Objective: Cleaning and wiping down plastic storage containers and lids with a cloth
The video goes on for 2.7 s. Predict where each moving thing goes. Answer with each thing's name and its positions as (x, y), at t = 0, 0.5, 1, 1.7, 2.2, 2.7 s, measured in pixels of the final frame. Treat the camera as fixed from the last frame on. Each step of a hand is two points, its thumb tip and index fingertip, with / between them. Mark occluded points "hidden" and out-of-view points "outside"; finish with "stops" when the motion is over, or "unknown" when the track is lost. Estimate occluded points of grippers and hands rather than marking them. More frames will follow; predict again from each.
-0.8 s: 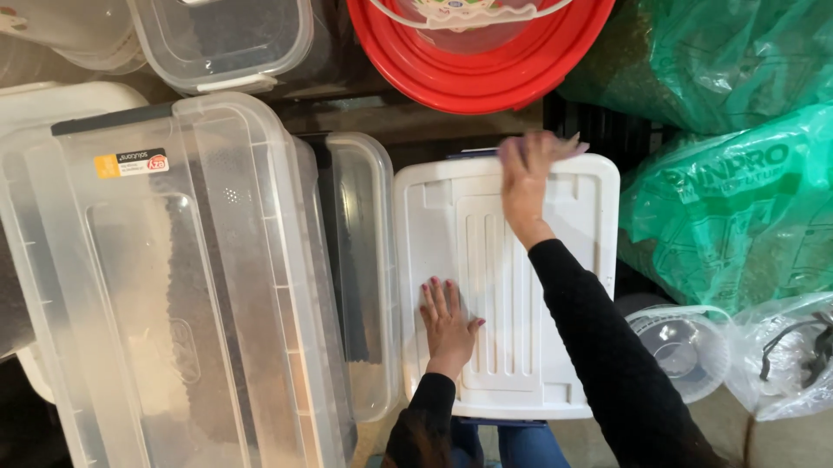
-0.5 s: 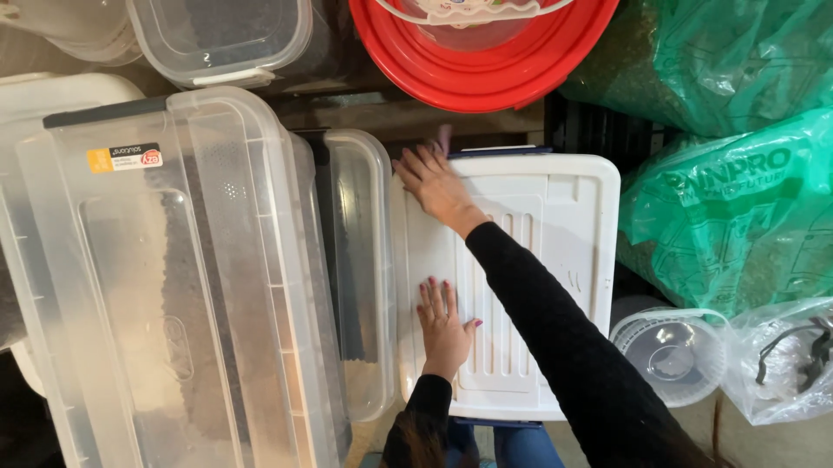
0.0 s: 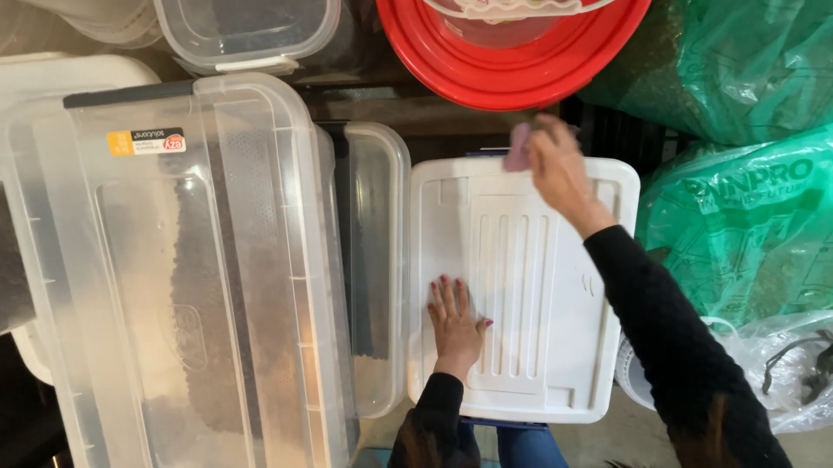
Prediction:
purple cleaning cloth: (519, 147) (436, 176) (449, 164) (611, 176) (603, 239) (547, 399)
left hand: (490, 318)/(459, 282) (489, 321)/(459, 282) (489, 321)/(458, 282) (491, 323)/(457, 283) (490, 310)/(457, 268) (489, 299)/(457, 257)
right hand: (518, 148)/(522, 146) (420, 219)/(412, 207) (441, 199)/(437, 196) (578, 190)/(579, 183) (613, 257)/(616, 251) (555, 413)/(551, 403)

